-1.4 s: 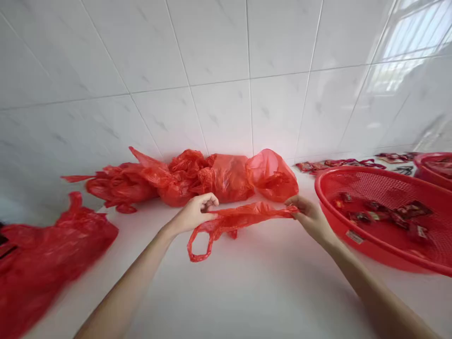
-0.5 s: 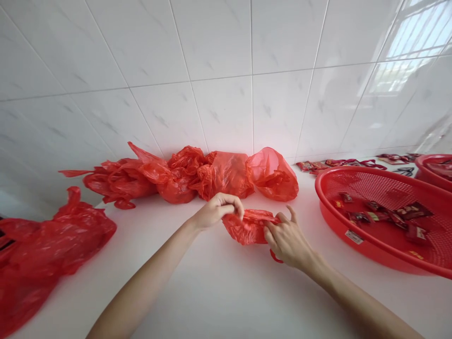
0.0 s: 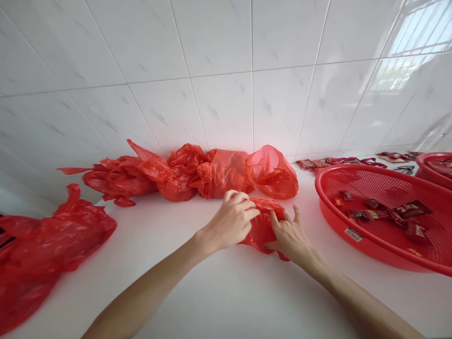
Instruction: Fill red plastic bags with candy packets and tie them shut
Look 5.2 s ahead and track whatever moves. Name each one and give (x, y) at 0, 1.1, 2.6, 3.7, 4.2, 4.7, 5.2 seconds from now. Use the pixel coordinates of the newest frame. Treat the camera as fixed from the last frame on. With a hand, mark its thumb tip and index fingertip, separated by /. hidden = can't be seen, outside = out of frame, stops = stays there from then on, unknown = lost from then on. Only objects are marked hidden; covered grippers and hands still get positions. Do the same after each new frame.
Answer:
red plastic bag with loop handles: (263, 226) (258, 218) (262, 227) (254, 220) stops
handful of dark red candy packets: (362, 212) (362, 212) (362, 212) (370, 209) (354, 206) (338, 202) (339, 205)
left hand: (247, 219)/(255, 222) (234, 218)/(242, 221) (234, 233)/(235, 232) (241, 254)/(255, 251) (245, 264)/(257, 267) (244, 266)/(255, 270) (245, 265)/(255, 270)
right hand: (267, 242)/(270, 212) (282, 213)/(276, 224) (276, 236)/(282, 228) (356, 214)/(361, 188) unknown

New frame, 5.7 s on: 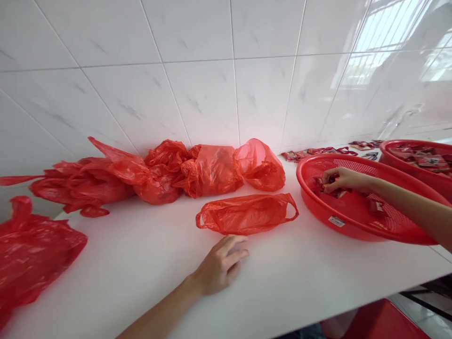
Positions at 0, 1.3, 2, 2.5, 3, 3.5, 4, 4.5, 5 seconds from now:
red plastic bag with loop handles: (246, 215) (246, 215) (246, 215) (251, 219) (245, 221) (230, 200) (233, 193) (239, 206) (247, 198)
handful of dark red candy packets: (329, 186) (249, 223) (249, 223) (249, 223) (249, 223) hidden hidden hidden hidden
left hand: (238, 257)/(249, 257) (238, 259)/(253, 250) (225, 240)/(236, 231) (213, 225)/(218, 216) (200, 216)/(200, 201) (169, 178)/(171, 164) (199, 148)/(198, 138) (246, 158)/(246, 145) (244, 161)/(241, 145)

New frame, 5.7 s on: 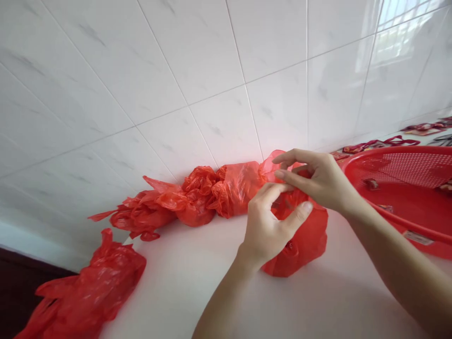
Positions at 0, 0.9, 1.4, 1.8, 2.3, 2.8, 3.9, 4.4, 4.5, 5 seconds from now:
red plastic bag with loop handles: (299, 235) (271, 215) (268, 225) (278, 232) (278, 248) (281, 221) (283, 227) (262, 215) (258, 215) (245, 204)
left hand: (307, 201)/(301, 188) (256, 185)/(249, 169) (242, 211)/(241, 196) (255, 203)/(250, 186) (263, 182)/(264, 172) (268, 189)/(270, 185) (269, 176)/(276, 182) (247, 171)/(247, 176) (238, 170)/(237, 175) (211, 169)/(209, 174)
right hand: (274, 172)/(273, 168) (276, 166)/(271, 176) (281, 156)/(282, 166) (270, 194)/(268, 195) (258, 207)/(282, 208) (269, 171)/(269, 184) (271, 183)/(269, 186) (276, 184)/(255, 172) (279, 182)/(258, 170) (277, 183)/(276, 192)

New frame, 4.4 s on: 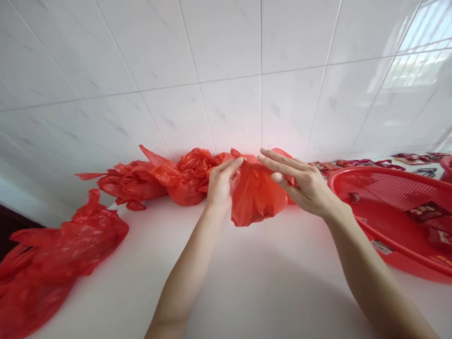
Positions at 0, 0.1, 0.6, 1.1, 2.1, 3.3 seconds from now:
red plastic bag with loop handles: (256, 194) (252, 193) (240, 185) (266, 228) hidden (122, 217)
left hand: (247, 159)/(245, 164) (239, 156)/(236, 161) (212, 151)/(209, 156) (272, 178)/(273, 189) unknown
right hand: (272, 175)/(254, 160) (274, 174)/(258, 159) (273, 174)/(269, 184) (272, 169)/(273, 186) (339, 138)/(334, 152) (321, 152)/(316, 159)

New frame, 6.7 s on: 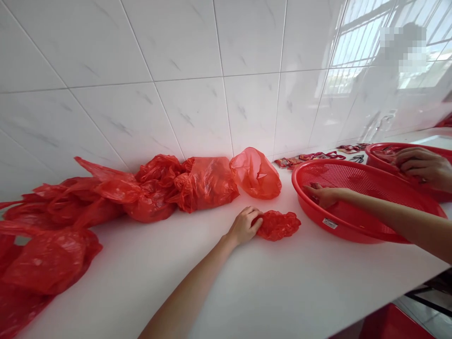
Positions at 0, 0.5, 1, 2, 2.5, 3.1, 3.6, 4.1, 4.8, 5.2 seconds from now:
crumpled red plastic bag: (278, 225) (278, 225) (278, 224) (277, 223) (278, 224) (267, 214) (241, 218) (237, 221) (242, 211) (247, 216)
handful of red and white candy packets: hidden hidden hidden (305, 185) (305, 202) (294, 210) (265, 220) (268, 220) (281, 205) (278, 205)
left hand: (261, 218)/(266, 218) (261, 218)/(265, 219) (261, 218)/(265, 220) (261, 218)/(265, 221) (262, 218)/(265, 220) (252, 209)/(255, 200) (229, 212)/(232, 207) (224, 209)/(225, 207) (222, 223)/(219, 222) (249, 248)/(245, 249)

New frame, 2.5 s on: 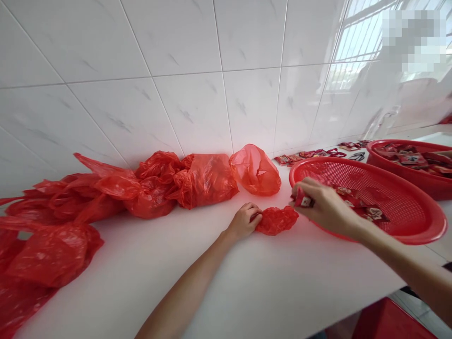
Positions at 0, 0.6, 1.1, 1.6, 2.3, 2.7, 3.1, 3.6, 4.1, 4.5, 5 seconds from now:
crumpled red plastic bag: (276, 220) (266, 210) (240, 214) (236, 217) (240, 207) (245, 213) (247, 224) (255, 227) (253, 224) (250, 222) (245, 214)
handful of red and white candy packets: (303, 199) (292, 207) (264, 217) (266, 217) (279, 202) (277, 202) (268, 219) (270, 203) (253, 225) (253, 225) (247, 216)
left hand: (261, 215)/(264, 217) (251, 206)/(254, 197) (228, 209)/(231, 204) (223, 206)/(224, 204) (221, 220)/(218, 218) (247, 244)/(244, 245) (239, 230)/(241, 228) (232, 236)/(236, 218) (224, 228)/(238, 203) (218, 219)/(226, 194) (210, 203)/(213, 189)
right hand: (297, 202)/(302, 203) (284, 211)/(293, 212) (251, 222)/(245, 210) (254, 216)/(258, 215) (268, 199)/(269, 193) (269, 196)/(267, 198) (252, 220)/(259, 222) (261, 201)/(263, 206) (257, 222)/(248, 208) (267, 207)/(265, 198) (272, 196)/(270, 191)

